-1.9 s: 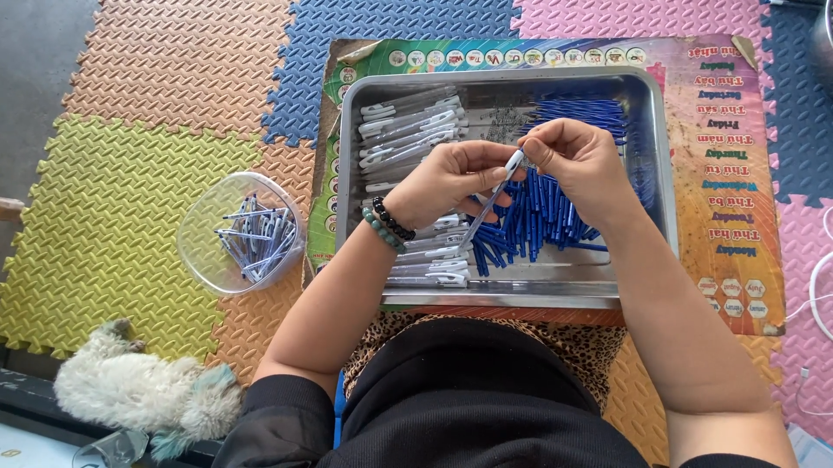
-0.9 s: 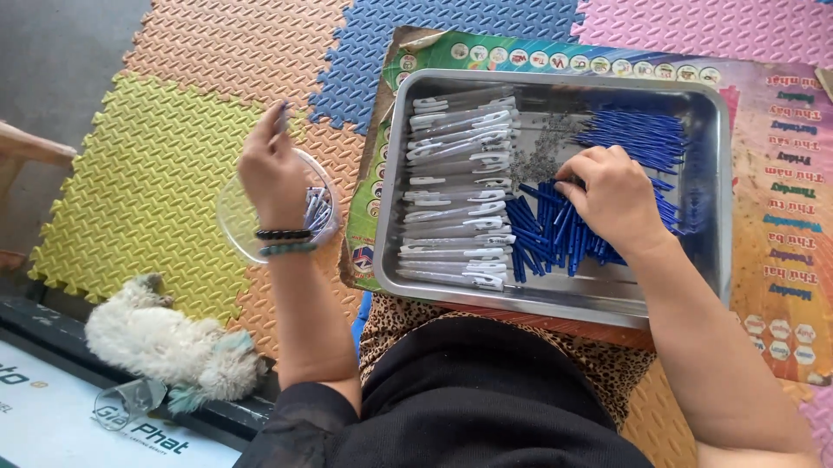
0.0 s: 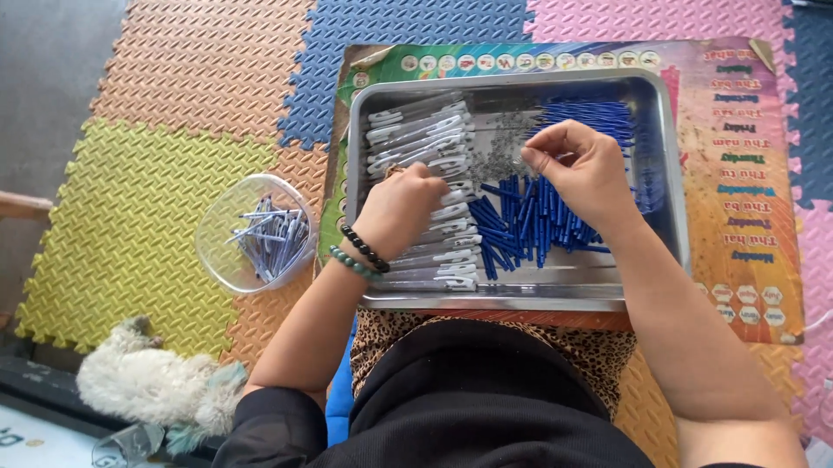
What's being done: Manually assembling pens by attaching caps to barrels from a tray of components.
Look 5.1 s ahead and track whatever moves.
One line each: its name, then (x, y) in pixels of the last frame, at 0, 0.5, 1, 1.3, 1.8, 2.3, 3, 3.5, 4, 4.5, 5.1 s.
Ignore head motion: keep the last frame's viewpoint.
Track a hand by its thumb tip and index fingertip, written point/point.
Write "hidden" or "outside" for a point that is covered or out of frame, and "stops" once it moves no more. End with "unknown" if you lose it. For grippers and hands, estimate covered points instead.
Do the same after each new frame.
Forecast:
clear pen barrel with white clip: hidden (502, 180) (491, 191) (486, 185) (484, 191) (496, 192) (487, 186) (496, 199) (499, 196) (495, 198) (493, 200)
thin blue ink refill: hidden hidden hidden (581, 164) (543, 138) (532, 156) hidden hidden hidden hidden hidden
blue plastic pen plunger: hidden hidden hidden hidden hidden hidden hidden (548, 135) (538, 148) (531, 151) (528, 155)
left hand: (439, 204)/(439, 201) (507, 184)/(516, 151) (499, 174)/(506, 132) (499, 173)/(503, 134) (497, 175)/(504, 141) (504, 191)/(517, 162) (494, 163)/(494, 119) (508, 188)/(518, 157) (511, 192)/(521, 163) stops
right hand: (522, 158)/(526, 149) (531, 145)/(542, 136) (574, 133)/(571, 129) (586, 164)/(587, 164) (570, 129)/(561, 127) (547, 143)/(540, 144) (508, 184)/(511, 178) (554, 128)/(566, 95) (550, 132)/(548, 119) (534, 145)/(534, 140) (530, 154)/(532, 151)

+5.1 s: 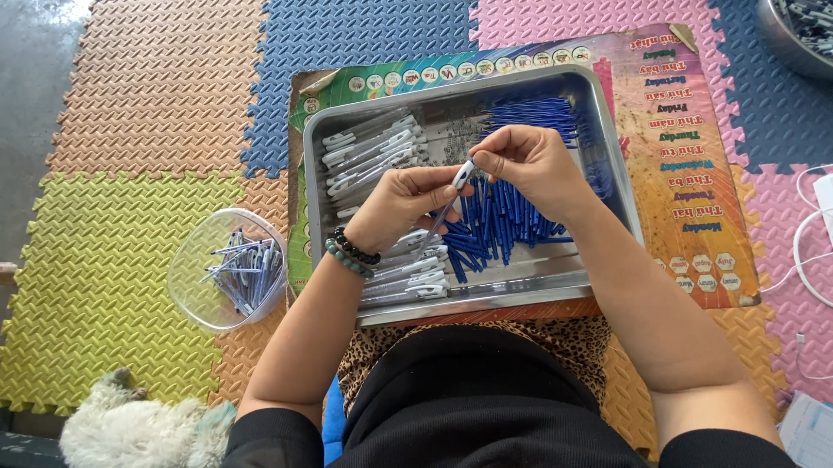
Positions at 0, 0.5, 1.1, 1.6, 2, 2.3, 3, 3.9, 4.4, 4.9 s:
clear pen barrel with white clip: (445, 207) (444, 215) (429, 197) (190, 234) hidden hidden hidden hidden hidden hidden
clear pen barrel with white clip: hidden hidden hidden hidden hidden hidden (476, 215) (464, 180) (453, 170) (449, 173)
thin blue ink refill: hidden hidden hidden hidden hidden hidden hidden hidden (531, 161) (494, 137)
blue plastic pen plunger: (471, 160) (475, 164) (452, 142) (188, 211) hidden hidden hidden hidden hidden hidden
left hand: (458, 190)/(467, 168) (460, 196)/(470, 174) (438, 178)/(444, 154) (194, 235)/(182, 222) (328, 211)/(337, 198) (400, 233)/(402, 224) (475, 198)/(476, 177) (468, 197)/(466, 168) (457, 180)/(454, 159) (448, 183)/(447, 165)
right hand: (472, 158)/(474, 155) (475, 164)/(474, 156) (476, 145)/(471, 139) (477, 170)/(482, 169) (475, 168)/(483, 165) (484, 157)/(475, 141) (496, 124)/(507, 119) (486, 142)/(497, 135) (536, 161)/(534, 160) (511, 128)/(508, 130)

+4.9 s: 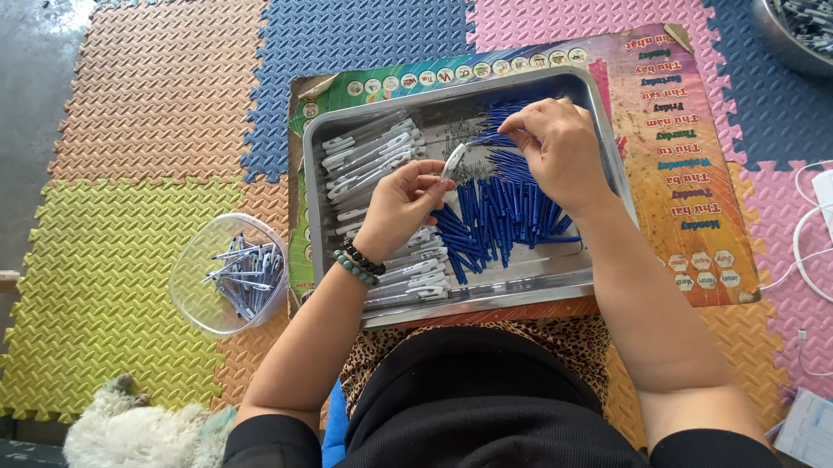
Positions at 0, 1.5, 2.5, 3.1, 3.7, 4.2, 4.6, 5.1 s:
clear pen barrel with white clip: (446, 174) (446, 175) (466, 186) (465, 184) (466, 184) (316, 158) hidden hidden
left hand: (446, 184)/(444, 166) (445, 190)/(447, 155) (461, 202)/(469, 168) (461, 198)/(466, 171) (464, 201)/(469, 178) (316, 174)/(314, 147) (205, 258)/(194, 249) (394, 254)/(394, 239)
right hand: (508, 129)/(505, 131) (491, 138)/(492, 132) (505, 124)/(513, 117) (491, 140)/(490, 142) (488, 146)/(487, 145) (479, 167)/(481, 165) (472, 177)/(478, 174) (479, 165)/(478, 158)

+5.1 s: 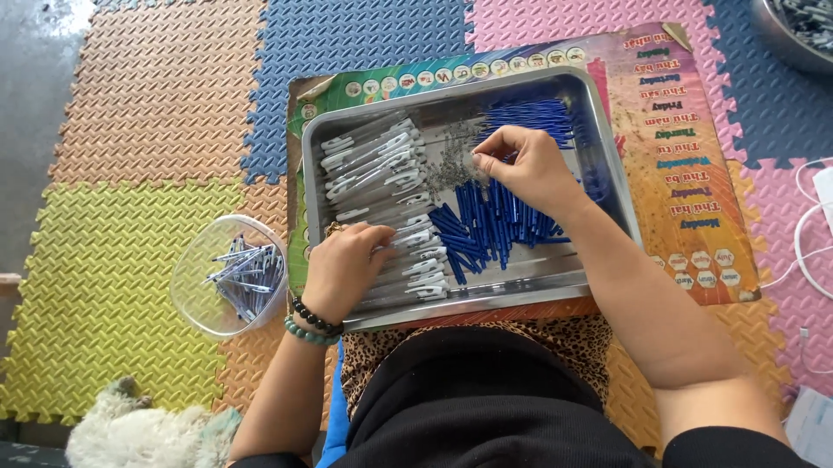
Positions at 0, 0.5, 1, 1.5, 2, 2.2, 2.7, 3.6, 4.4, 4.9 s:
clear pen barrel with white clip: hidden (421, 205) (458, 183) (447, 179) (450, 177) (452, 176) (451, 176) (449, 170) (458, 177) (461, 180)
thin blue ink refill: hidden hidden hidden (528, 160) (494, 131) (496, 133) (494, 134) hidden hidden hidden
small metal spring: (474, 156) (482, 134) (478, 143) hidden hidden hidden hidden hidden hidden hidden
left hand: (391, 253)/(391, 239) (420, 215)/(419, 202) (455, 194)/(456, 174) (452, 181)/(446, 161) (455, 185)/(450, 164) (457, 186)/(452, 165) (453, 187)/(454, 170) (451, 182)/(451, 158) (457, 191)/(457, 164) (458, 194)/(460, 167)
right hand: (475, 163)/(475, 157) (479, 142)/(484, 129) (479, 143)/(487, 134) (533, 159)/(533, 159) (514, 127)/(510, 126) (515, 123)/(508, 126) (520, 119)/(514, 115) (494, 133)/(488, 126) (505, 124)/(518, 86) (496, 131)/(513, 110)

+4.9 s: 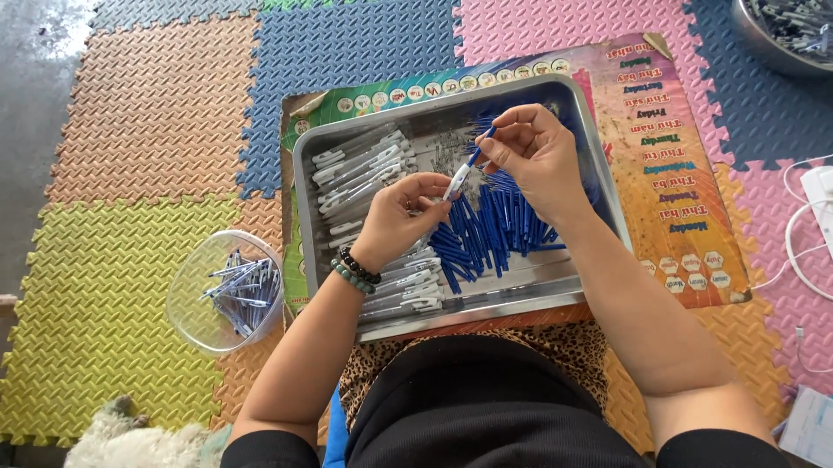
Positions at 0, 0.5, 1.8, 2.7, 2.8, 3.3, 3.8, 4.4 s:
clear pen barrel with white clip: (450, 191) (446, 190) (447, 177) (436, 163) (414, 153) (219, 268) hidden hidden
blue plastic pen plunger: (480, 147) (475, 153) (481, 145) (465, 130) (440, 119) (215, 237) hidden hidden
left hand: (448, 205)/(449, 179) (446, 203)/(447, 179) (436, 196)/(439, 180) (426, 186)/(428, 170) (409, 178)/(412, 164) (223, 282)/(216, 276) (358, 193)/(362, 177) (443, 199)/(439, 160)
right hand: (482, 144)/(497, 123) (486, 137)/(493, 129) (482, 141)/(486, 141) (479, 143)/(477, 135) (476, 151)/(475, 150) (473, 190)/(478, 187) (478, 176)/(471, 165) (481, 146)/(481, 130)

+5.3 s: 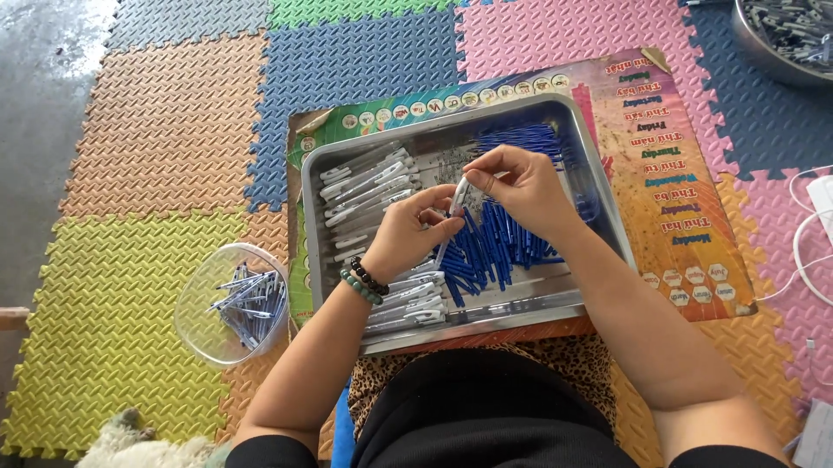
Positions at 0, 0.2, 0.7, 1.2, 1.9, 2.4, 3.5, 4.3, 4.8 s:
clear pen barrel with white clip: (453, 213) (450, 211) (443, 196) (446, 199) (451, 210) (441, 198) (451, 223) (452, 219) (450, 216)
thin blue ink refill: hidden hidden (510, 192) (485, 162) (474, 182) hidden hidden hidden hidden
left hand: (460, 225)/(457, 188) (458, 220)/(454, 183) (447, 208)/(442, 177) (448, 211)/(446, 182) (451, 220)/(454, 190) (442, 211)/(443, 179) (455, 234)/(461, 196) stops
right hand: (467, 176)/(467, 171) (481, 163)/(476, 160) (516, 190)/(517, 192) (497, 154)/(495, 153) (476, 172)/(473, 171) (458, 184)/(449, 166) (493, 155)/(500, 146) (484, 167)/(485, 162) (473, 182)/(474, 179)

